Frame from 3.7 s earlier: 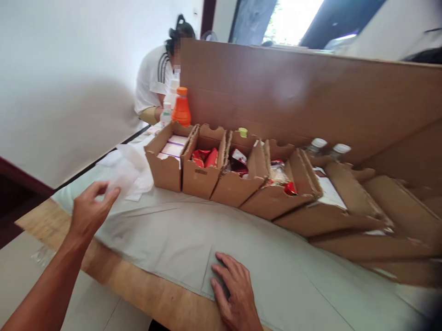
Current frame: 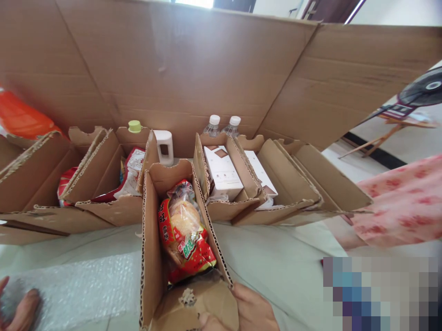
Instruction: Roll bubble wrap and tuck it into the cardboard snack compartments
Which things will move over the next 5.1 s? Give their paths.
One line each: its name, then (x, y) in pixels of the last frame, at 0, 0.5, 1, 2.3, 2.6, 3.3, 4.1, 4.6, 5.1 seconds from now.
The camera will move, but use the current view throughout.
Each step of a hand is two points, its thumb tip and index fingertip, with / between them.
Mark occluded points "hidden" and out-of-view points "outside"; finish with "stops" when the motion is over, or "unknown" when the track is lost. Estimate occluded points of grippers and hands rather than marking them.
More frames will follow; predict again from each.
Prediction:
bubble wrap strip: hidden (81, 295) (81, 295) (81, 295) (81, 295) outside outside outside outside
cardboard compartment with rice cracker bag: hidden hidden (272, 272) (294, 254) (274, 250) stops

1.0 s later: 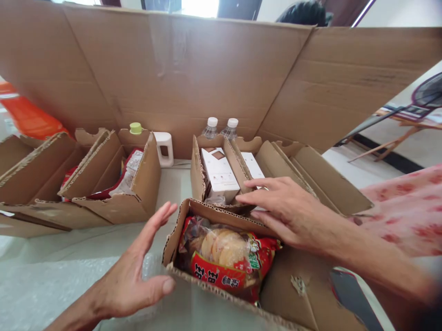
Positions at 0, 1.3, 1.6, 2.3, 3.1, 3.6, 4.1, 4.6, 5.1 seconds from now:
bubble wrap strip: (76, 280) (76, 280) (76, 280) outside (105, 327) outside outside (160, 292) (152, 302)
cardboard compartment with rice cracker bag: (259, 271) (284, 256) (265, 251) stops
left hand: (171, 280)/(164, 209) (214, 310)/(203, 244) (94, 323)/(109, 294) outside (26, 319)/(30, 290) (24, 320)/(36, 294) (158, 247)/(176, 224) outside/(147, 308) outside
right hand: (253, 209)/(235, 206) (365, 311)/(318, 262) outside/(225, 325) (178, 305)/(180, 280) (185, 322)/(185, 294) outside/(190, 329) outside outside outside

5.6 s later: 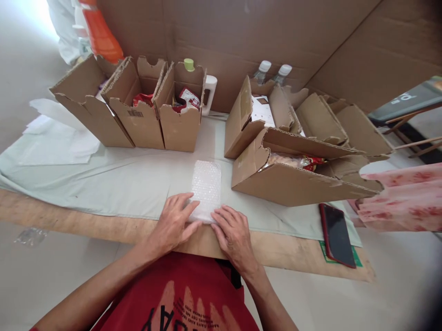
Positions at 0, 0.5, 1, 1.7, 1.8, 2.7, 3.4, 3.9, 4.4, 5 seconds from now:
bubble wrap strip: (207, 193) (206, 195) (204, 196) (223, 230) (252, 230) (337, 178) (251, 177) stops
cardboard compartment with rice cracker bag: (298, 170) (298, 170) (298, 170) (298, 170) (298, 170) (310, 178) (310, 176) (253, 138) (236, 169) (244, 155)
left hand: (197, 218)/(200, 205) (197, 210)/(200, 198) (194, 198)/(195, 187) (217, 231)/(217, 217) (221, 229)/(222, 212) (269, 186)/(292, 186) (267, 187)/(255, 161) (200, 162)/(196, 141) (186, 152)/(187, 138) (229, 198)/(212, 159)
right hand: (217, 223)/(210, 216) (215, 219)/(210, 208) (212, 213)/(207, 201) (239, 238)/(229, 228) (264, 240)/(255, 231) (315, 186)/(318, 194) (329, 203)/(321, 194) (277, 177)/(275, 170) (250, 217)/(255, 201) (247, 196)/(246, 197)

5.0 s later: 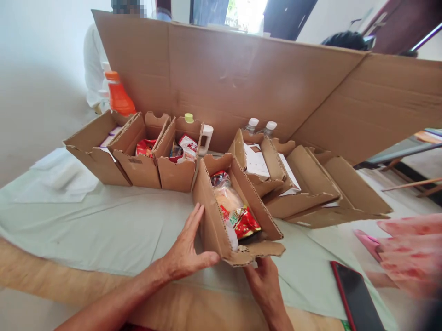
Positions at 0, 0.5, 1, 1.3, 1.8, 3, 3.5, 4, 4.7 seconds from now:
bubble wrap strip: (64, 175) (64, 175) (64, 175) (64, 175) (64, 175) (64, 175) (61, 176) (93, 211) (200, 310)
cardboard compartment with rice cracker bag: (231, 211) (218, 171) (217, 154) stops
cardboard compartment with maroon and white snack bag: (180, 154) (180, 154) (180, 154) (180, 154) (174, 192) (240, 205) stops
left hand: (218, 260)/(203, 207) (194, 200)/(196, 192) (192, 204)/(193, 194) (163, 237)/(169, 232) (123, 257)/(132, 249) (176, 261)/(185, 238) (59, 187)/(54, 176) (50, 226)/(74, 220) (198, 328)/(216, 283)
right hand: (240, 252)/(240, 251) (229, 216)/(227, 206) (225, 221)/(221, 216) (192, 185)/(193, 161) (194, 234)/(190, 235) (250, 269)/(253, 254) unknown

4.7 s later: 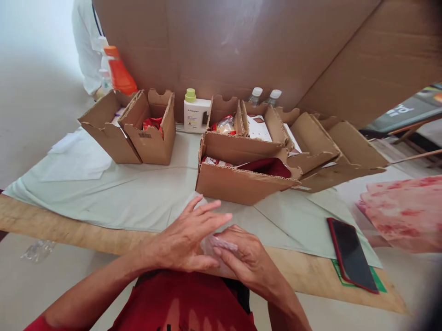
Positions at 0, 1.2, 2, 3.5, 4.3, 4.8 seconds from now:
bubble wrap strip: (215, 245) (212, 222) (204, 235) (174, 199) (174, 200) (176, 208)
left hand: (215, 255)/(228, 222) (188, 231)/(194, 216) (159, 200)/(159, 200) (166, 224)/(173, 215) (165, 214)/(168, 205) (166, 211)/(167, 201)
right hand: (218, 242)/(216, 254) (236, 235)/(231, 222) (247, 244)/(243, 234) (190, 222)/(184, 218) (186, 222)/(181, 214) (187, 225)/(181, 215)

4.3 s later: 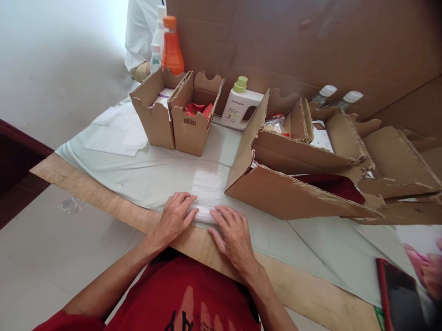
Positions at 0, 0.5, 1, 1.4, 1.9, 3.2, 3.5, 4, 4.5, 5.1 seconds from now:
bubble wrap strip: (206, 197) (207, 205) (207, 221) (252, 239) outside (263, 183) stops
cardboard compartment with maroon and white snack bag: (297, 184) (297, 184) (297, 184) (297, 184) (297, 186) (305, 183) (298, 183) (243, 173) (248, 184) (232, 167)
left hand: (194, 209)/(198, 200) (195, 206)/(197, 196) (203, 223)/(203, 214) (229, 242)/(230, 209) (253, 183)/(271, 187) (240, 189)/(242, 154) (265, 188)/(252, 164) (200, 180)/(193, 165) (211, 205)/(204, 178) (204, 203)/(210, 183)
right hand: (215, 223)/(210, 213) (215, 226)/(210, 214) (218, 231)/(218, 217) (266, 251)/(263, 242) outside/(437, 204) (436, 220)/(421, 206) (333, 218)/(321, 211) (282, 207)/(279, 192) (268, 228)/(276, 210) (246, 219)/(245, 201)

